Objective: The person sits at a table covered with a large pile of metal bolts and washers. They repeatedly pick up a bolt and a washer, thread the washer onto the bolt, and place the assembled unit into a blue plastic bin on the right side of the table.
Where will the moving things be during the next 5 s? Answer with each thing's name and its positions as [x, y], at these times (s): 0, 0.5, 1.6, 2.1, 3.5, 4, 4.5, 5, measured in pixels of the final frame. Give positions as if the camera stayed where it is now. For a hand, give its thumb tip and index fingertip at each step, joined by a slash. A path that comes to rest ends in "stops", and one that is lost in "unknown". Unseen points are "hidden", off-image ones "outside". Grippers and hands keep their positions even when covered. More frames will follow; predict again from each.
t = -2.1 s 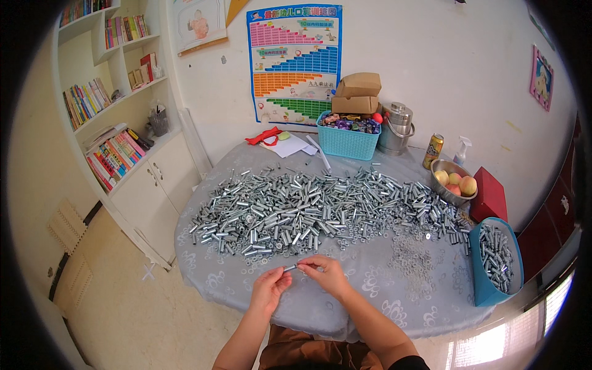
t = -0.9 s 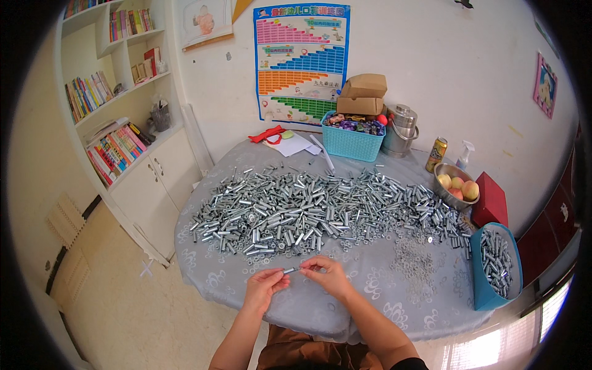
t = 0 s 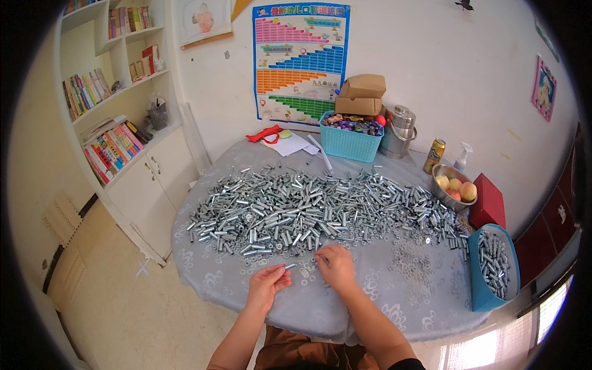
silver sleeved bolt: [290, 266] [289, 267] [290, 268] [295, 272] [362, 250] stops
silver bolt: hidden hidden hidden hidden hidden [257, 236] [248, 233] [248, 246]
silver metal sleeve: hidden hidden hidden hidden [304, 255] [313, 258] [321, 249] [308, 262]
left hand: [280, 270]/[283, 267] [281, 270]/[283, 268] [280, 271]/[283, 269] [289, 275]/[291, 270] [260, 229]/[255, 230] [261, 238]/[256, 233] [254, 235]/[250, 233] [255, 244]/[251, 243]
right hand: [318, 258]/[319, 254] [312, 264]/[312, 255] [309, 265]/[304, 267] [304, 269]/[301, 264] [306, 265]/[300, 255] [314, 261]/[311, 255] [317, 256]/[319, 244] [307, 268]/[305, 257]

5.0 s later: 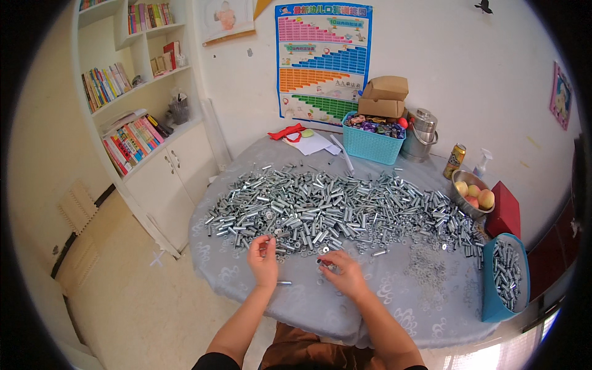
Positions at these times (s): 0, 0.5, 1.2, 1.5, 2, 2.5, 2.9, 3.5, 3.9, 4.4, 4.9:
silver bolt: [266, 242] [296, 261] [316, 267] [313, 268] [293, 270] [303, 274] [306, 274] [284, 273] [289, 254] [297, 256] [308, 268]
silver metal sleeve: [325, 262] [325, 260] [321, 265] [316, 266] [295, 269] [304, 274] [307, 273] [285, 272] [289, 253] [298, 255] [308, 267]
small metal washer: hidden hidden hidden hidden [320, 281] [319, 272] [314, 270] hidden hidden hidden hidden
left hand: [273, 242]/[270, 240] [292, 261]/[291, 253] [309, 266]/[315, 265] [307, 271]/[312, 264] [286, 273]/[289, 268] [294, 276]/[299, 274] [296, 275]/[302, 273] [278, 277]/[281, 273] [282, 260]/[283, 255] [292, 262]/[291, 256] [302, 272]/[303, 267]
right hand: [323, 268]/[322, 257] [328, 263]/[326, 253] [323, 268]/[324, 260] [318, 271]/[318, 261] [323, 284]/[324, 277] [322, 270]/[323, 267] [317, 272]/[316, 266] [343, 256]/[344, 251] [337, 266]/[338, 261] [334, 266]/[337, 263] [328, 264]/[326, 260]

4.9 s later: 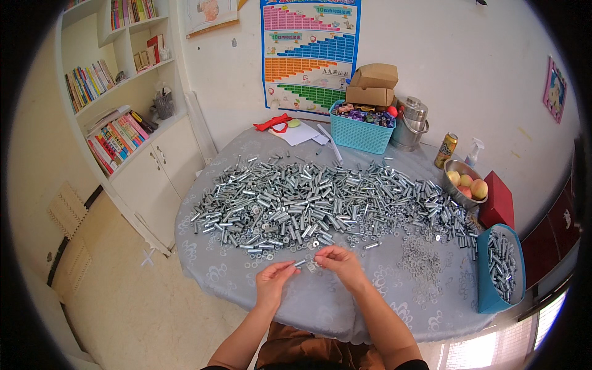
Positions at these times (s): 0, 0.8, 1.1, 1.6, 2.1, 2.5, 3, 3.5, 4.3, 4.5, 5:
right hand: [319, 259]/[317, 255] [316, 261]/[309, 258] [315, 258]/[305, 260] [314, 258]/[304, 257] [317, 273]/[316, 267] [316, 268]/[317, 264] [316, 260]/[313, 257] [342, 244]/[344, 239] [316, 265]/[314, 256] [316, 265]/[314, 259] [321, 256]/[314, 261]

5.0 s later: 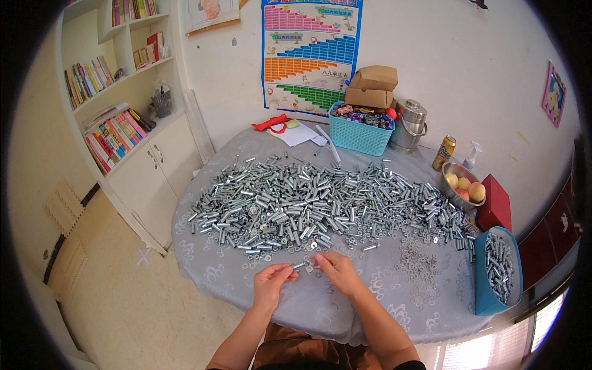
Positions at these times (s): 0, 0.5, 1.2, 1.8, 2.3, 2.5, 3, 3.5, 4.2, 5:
silver bolt: [299, 265] [300, 265] [305, 268] [334, 258] [356, 249] [364, 245] stops
silver metal sleeve: [299, 265] [300, 265] [305, 268] [334, 258] [356, 249] [364, 245] stops
silver metal sleeve: hidden hidden hidden [291, 271] [289, 265] [288, 255] [289, 257] [293, 259] [295, 263] [293, 256]
silver bolt: hidden hidden hidden hidden [363, 237] [322, 250] [307, 260] [305, 262] [298, 263] [293, 256]
left hand: [288, 269]/[291, 265] [289, 269]/[292, 265] [297, 273]/[297, 265] [281, 266]/[283, 261] [291, 269]/[291, 262] [285, 257]/[287, 254] [285, 259]/[286, 254] [290, 261]/[290, 255] [300, 269]/[298, 262] [287, 262]/[287, 259]
right hand: [319, 258]/[312, 262] [320, 256]/[313, 261] [312, 266]/[308, 262] [360, 241]/[360, 236] [358, 237]/[359, 234] [329, 252]/[329, 248] [316, 262]/[316, 257] [313, 264]/[312, 257] [307, 269]/[307, 247] [315, 265]/[315, 258]

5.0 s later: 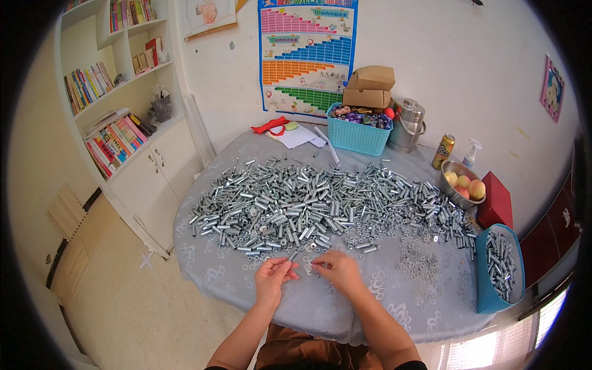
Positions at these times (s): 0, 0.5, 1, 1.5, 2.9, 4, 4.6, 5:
silver metal sleeve: [293, 257] [298, 260] [303, 262] hidden [303, 262] [302, 261] [302, 262] [308, 267]
silver bolt: [293, 257] [298, 260] [303, 262] hidden [303, 262] [302, 261] [304, 261] [308, 267]
right hand: [315, 266]/[315, 259] [317, 262]/[319, 258] [315, 261]/[313, 254] [327, 263]/[328, 257] [331, 255]/[336, 250] [323, 254]/[318, 262] [323, 253]/[317, 254] [312, 269]/[309, 260]

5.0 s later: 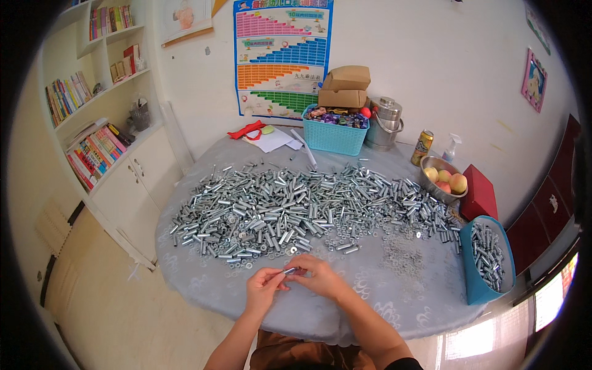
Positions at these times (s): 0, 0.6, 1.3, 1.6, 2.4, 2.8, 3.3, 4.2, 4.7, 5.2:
silver metal sleeve: hidden [352, 237] [304, 251] [309, 252] [306, 250] [293, 267] [291, 268] [273, 264] [278, 267] [280, 269]
silver bolt: hidden hidden hidden [202, 251] [244, 260] [274, 266] [281, 268] [271, 265] [277, 267] [279, 269]
left hand: [281, 275]/[282, 272] [274, 270]/[278, 267] [270, 270]/[273, 268] [210, 252]/[207, 250] [238, 258]/[237, 256] [266, 266]/[265, 264] [274, 268]/[278, 264] [265, 266]/[272, 260] [268, 267]/[276, 262] [270, 268]/[280, 264]
right hand: [294, 273]/[290, 264] [355, 240]/[355, 234] [311, 258]/[305, 253] [315, 254]/[310, 248] [309, 254]/[306, 237] [299, 272]/[295, 251] [297, 273]/[293, 254] [306, 269]/[306, 262] [303, 270]/[303, 265] [296, 268]/[296, 263]

